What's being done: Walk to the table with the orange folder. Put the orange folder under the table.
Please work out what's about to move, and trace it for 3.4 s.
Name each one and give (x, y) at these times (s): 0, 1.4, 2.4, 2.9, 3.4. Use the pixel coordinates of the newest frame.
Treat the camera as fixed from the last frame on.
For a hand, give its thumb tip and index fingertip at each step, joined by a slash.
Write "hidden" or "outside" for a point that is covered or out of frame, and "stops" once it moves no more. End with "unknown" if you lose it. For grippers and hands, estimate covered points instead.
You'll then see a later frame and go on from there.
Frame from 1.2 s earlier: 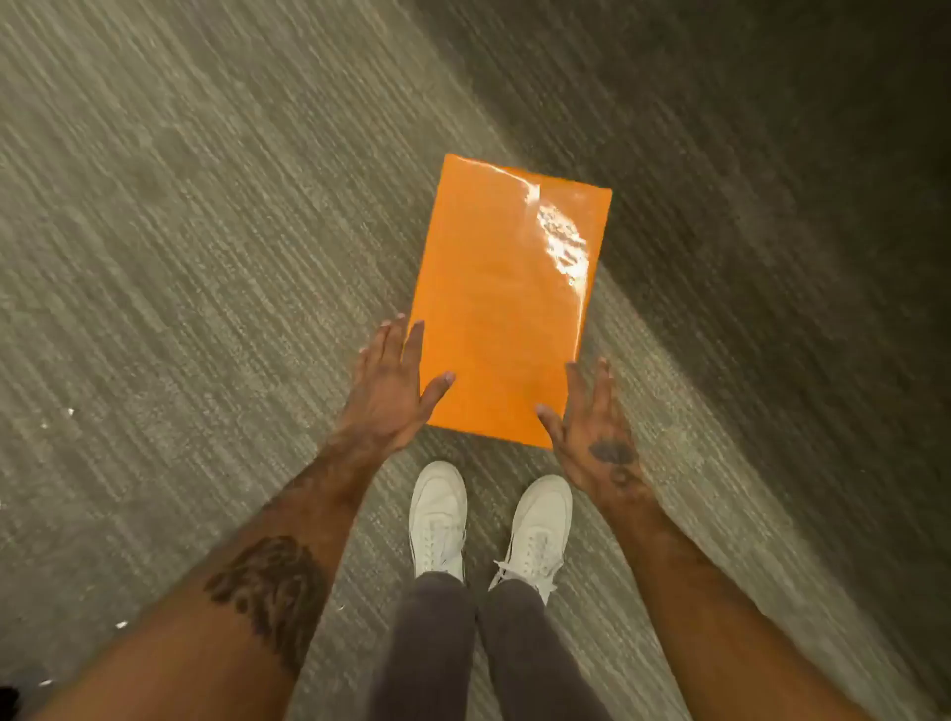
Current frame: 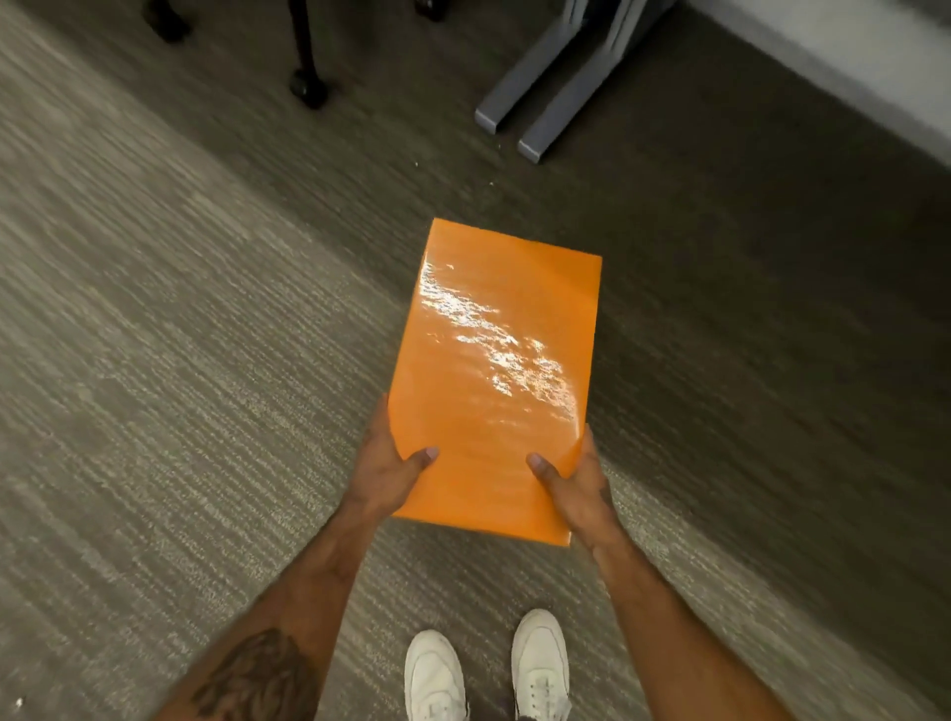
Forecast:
orange folder: (498, 379) (624, 141) (620, 152) (647, 118) (645, 90)
left hand: (437, 445)/(392, 389) (547, 171)/(539, 118) (552, 186)/(532, 169) (570, 161)/(569, 150) (574, 132)/(577, 117)
right hand: (529, 449)/(581, 417) (623, 221)/(649, 212) (618, 230)/(633, 236) (634, 211)/(646, 208) (645, 175)/(652, 175)

